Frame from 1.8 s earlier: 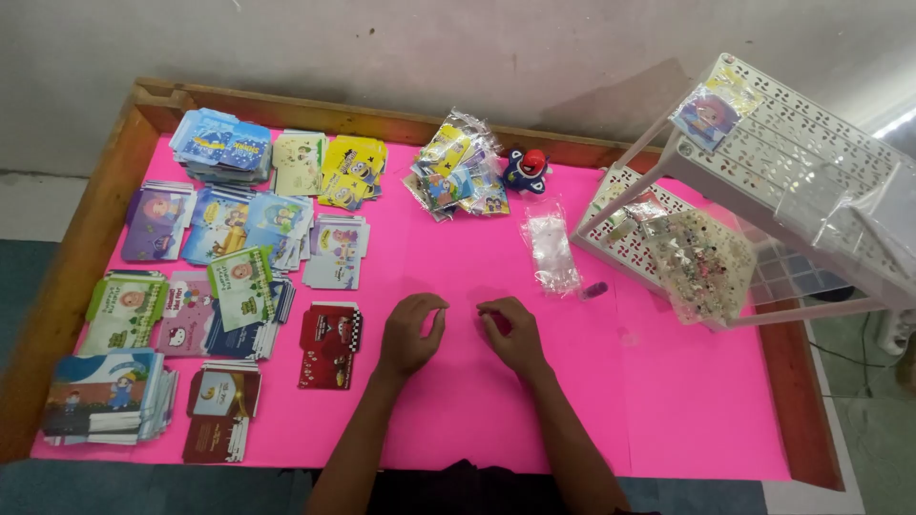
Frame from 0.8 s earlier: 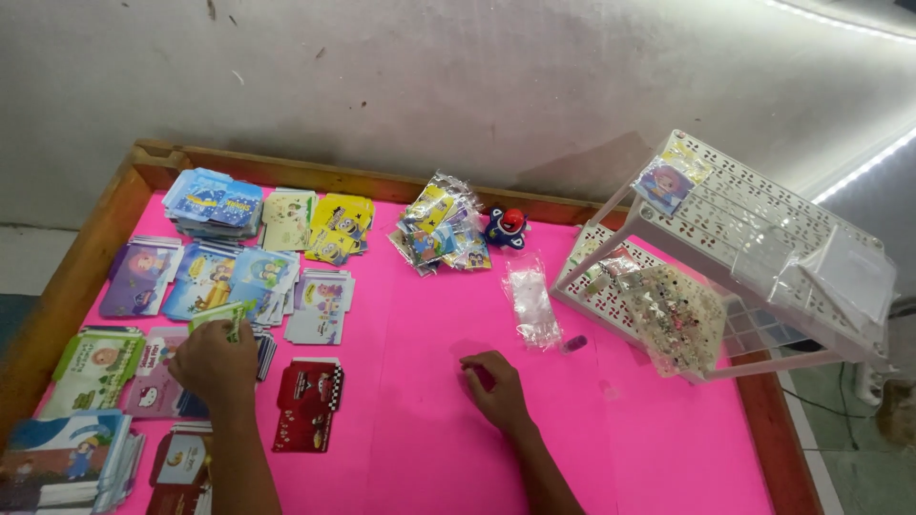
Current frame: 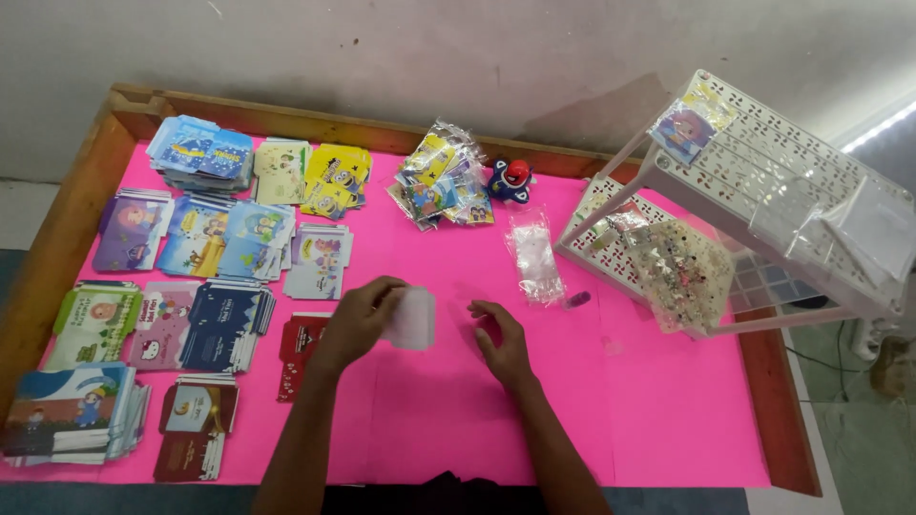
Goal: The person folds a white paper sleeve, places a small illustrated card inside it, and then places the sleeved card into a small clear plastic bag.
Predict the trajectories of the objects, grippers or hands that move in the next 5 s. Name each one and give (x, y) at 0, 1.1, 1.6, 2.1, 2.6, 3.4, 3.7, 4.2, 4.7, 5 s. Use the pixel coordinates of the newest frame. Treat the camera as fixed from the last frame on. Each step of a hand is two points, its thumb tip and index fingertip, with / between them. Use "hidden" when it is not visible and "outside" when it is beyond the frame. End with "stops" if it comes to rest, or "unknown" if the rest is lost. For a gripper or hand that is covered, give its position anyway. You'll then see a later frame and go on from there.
green illustrated paper envelope with white inside: (409, 318) (442, 304) (441, 299) (446, 300) (445, 299) (432, 299) (453, 303) (456, 312) stops
left hand: (399, 290)/(409, 285) (446, 341)/(447, 335) (441, 333)/(440, 330) (442, 333)/(441, 331) (439, 333)/(441, 326) (438, 339)/(447, 326) (428, 333)/(439, 334) (425, 331)/(432, 331) (442, 343)/(436, 339) (442, 339)/(433, 337)
right hand: (477, 326)/(472, 303) (465, 324)/(466, 315) (451, 340)/(452, 331) (455, 333)/(454, 331) (454, 330)/(455, 326) (472, 344)/(451, 311) (467, 338)/(454, 315) (454, 343)/(453, 339) (451, 339)/(452, 339) (450, 338)/(451, 332)

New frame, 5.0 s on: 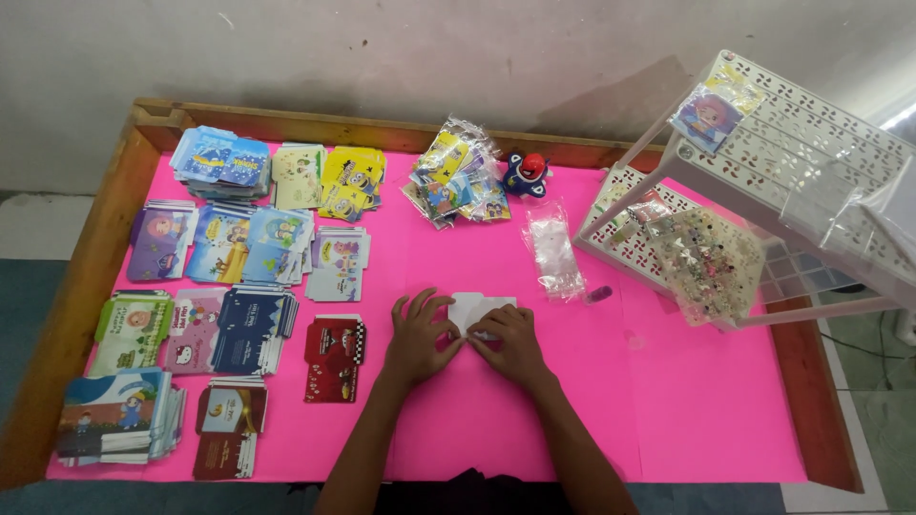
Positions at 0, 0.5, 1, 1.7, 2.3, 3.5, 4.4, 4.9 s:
green illustrated paper envelope with white inside: (478, 313) (480, 315) (479, 312) (478, 303) (473, 295) (467, 313) stops
left hand: (462, 339)/(453, 337) (461, 338)/(453, 316) (441, 323)/(443, 311) (463, 332)/(451, 317) (455, 328)/(453, 323) (453, 331)/(452, 327) (450, 330)/(452, 328) (458, 333)/(456, 323)
right hand: (469, 338)/(470, 332) (475, 336)/(472, 328) (482, 338)/(475, 332) (480, 329)/(474, 328) (490, 310)/(503, 284) (480, 328)/(480, 319) (471, 337)/(468, 332) (474, 332)/(469, 327)

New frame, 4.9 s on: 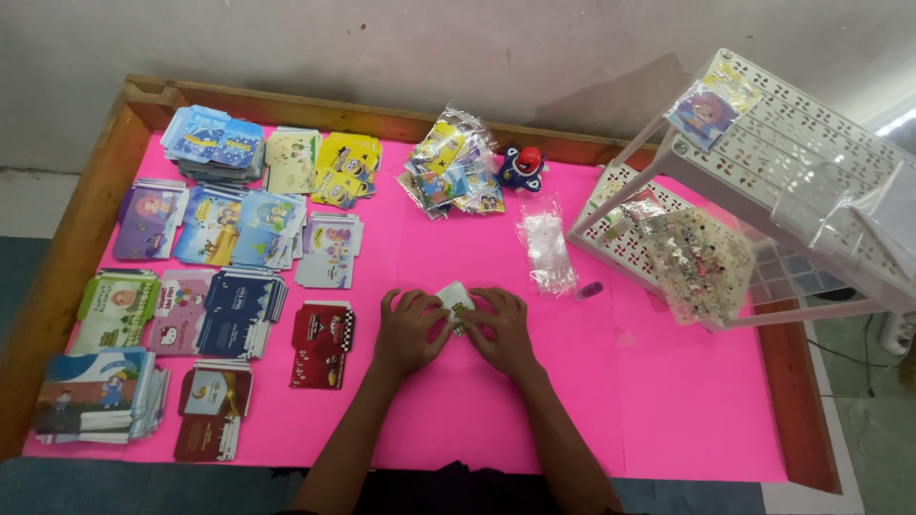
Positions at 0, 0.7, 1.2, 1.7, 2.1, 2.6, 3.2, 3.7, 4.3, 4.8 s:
right hand: (463, 323)/(458, 318) (479, 316)/(475, 313) (482, 317)/(477, 315) (479, 312)/(466, 289) (482, 318)/(463, 281) (457, 326)/(473, 297) (455, 330)/(472, 299) (461, 323)/(472, 299) (481, 319)/(476, 306) (484, 322)/(483, 316)

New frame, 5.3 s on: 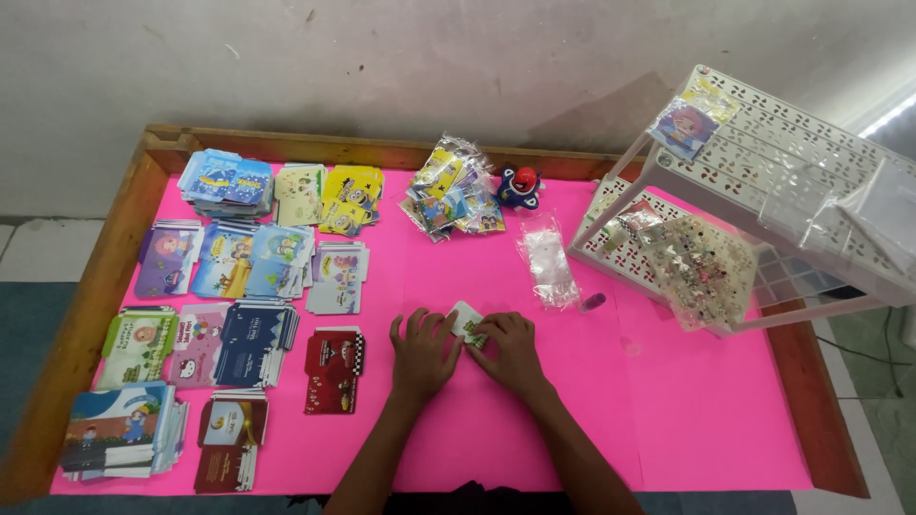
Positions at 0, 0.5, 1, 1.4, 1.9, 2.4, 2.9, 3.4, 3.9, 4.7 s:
green illustrated paper envelope with white inside: (467, 325) (467, 346) (466, 338) (465, 336) (463, 337) (463, 336) (465, 335) (462, 335) stops
small purple glue stick: (594, 302) (594, 302) (594, 302) (586, 301) (500, 349) (497, 350) (486, 368) (493, 353) (503, 346) (488, 333)
left hand: (461, 337)/(455, 316) (453, 343)/(456, 324) (446, 343)/(450, 331) (443, 339)/(446, 331) (444, 339)/(445, 331) (444, 341)/(446, 331) (442, 341)/(446, 331) (441, 342)/(446, 331) (446, 334)/(446, 331) (447, 333)/(446, 332)
right hand: (469, 347)/(474, 334) (481, 336)/(477, 332) (583, 303)/(627, 301) (573, 305)/(584, 300) (488, 350)/(492, 335) (484, 352)/(488, 336) (472, 370)/(473, 355) (479, 355)/(482, 338) (488, 345)/(492, 328) (479, 338)/(481, 322)

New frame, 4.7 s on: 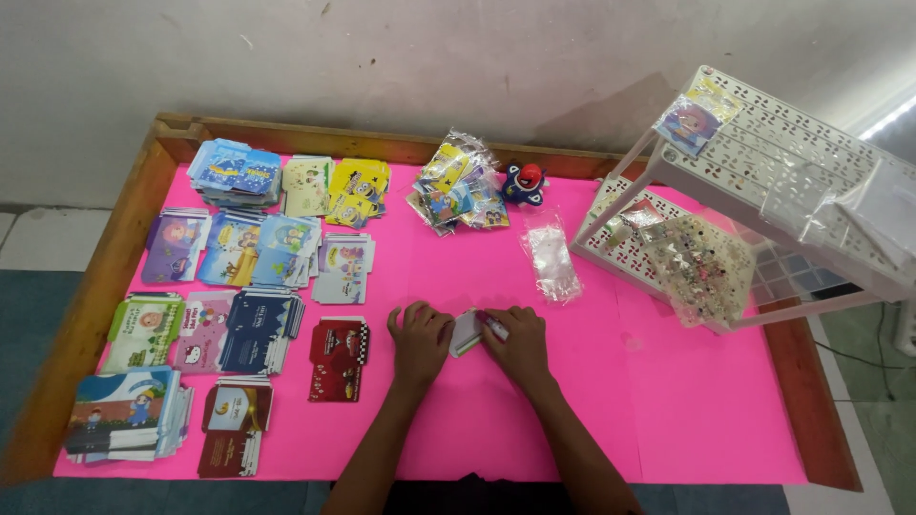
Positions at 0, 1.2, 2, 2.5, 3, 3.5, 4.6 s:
small purple glue stick: (492, 325) (607, 301) stops
left hand: (451, 324)/(450, 323) (471, 343)/(469, 337) (467, 338)/(468, 330) (466, 336)/(470, 329) (455, 338)/(448, 320) (456, 342)/(458, 338) (460, 330)/(462, 317)
right hand: (483, 330)/(485, 314) (594, 306)/(608, 297) (596, 308)/(637, 295) (472, 340)/(468, 316) (488, 340)/(470, 310) stops

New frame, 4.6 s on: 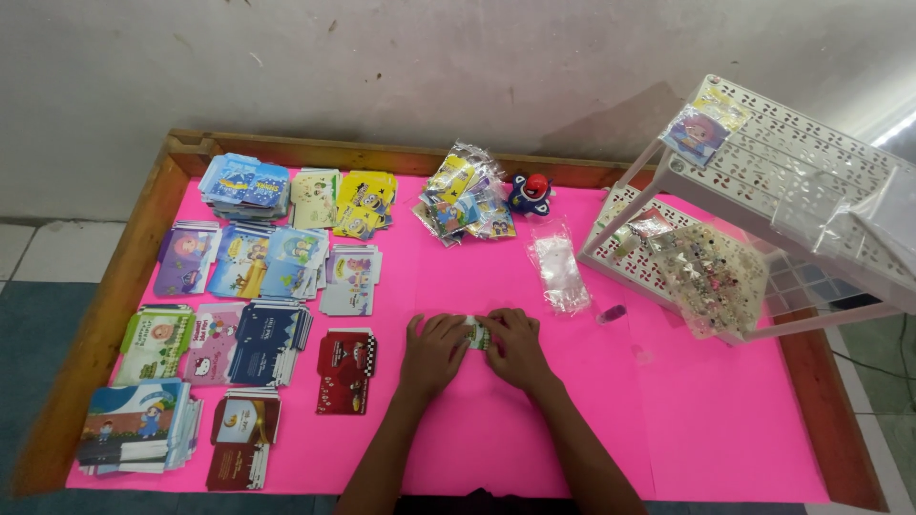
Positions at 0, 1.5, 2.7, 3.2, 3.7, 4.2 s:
left hand: (467, 342)/(469, 329) (471, 343)/(466, 334) (463, 337)/(457, 345) stops
right hand: (493, 346)/(477, 320) (485, 336)/(495, 303) (478, 334)/(482, 336) (543, 317)/(549, 294) (553, 316)/(554, 300) (551, 314)/(549, 303)

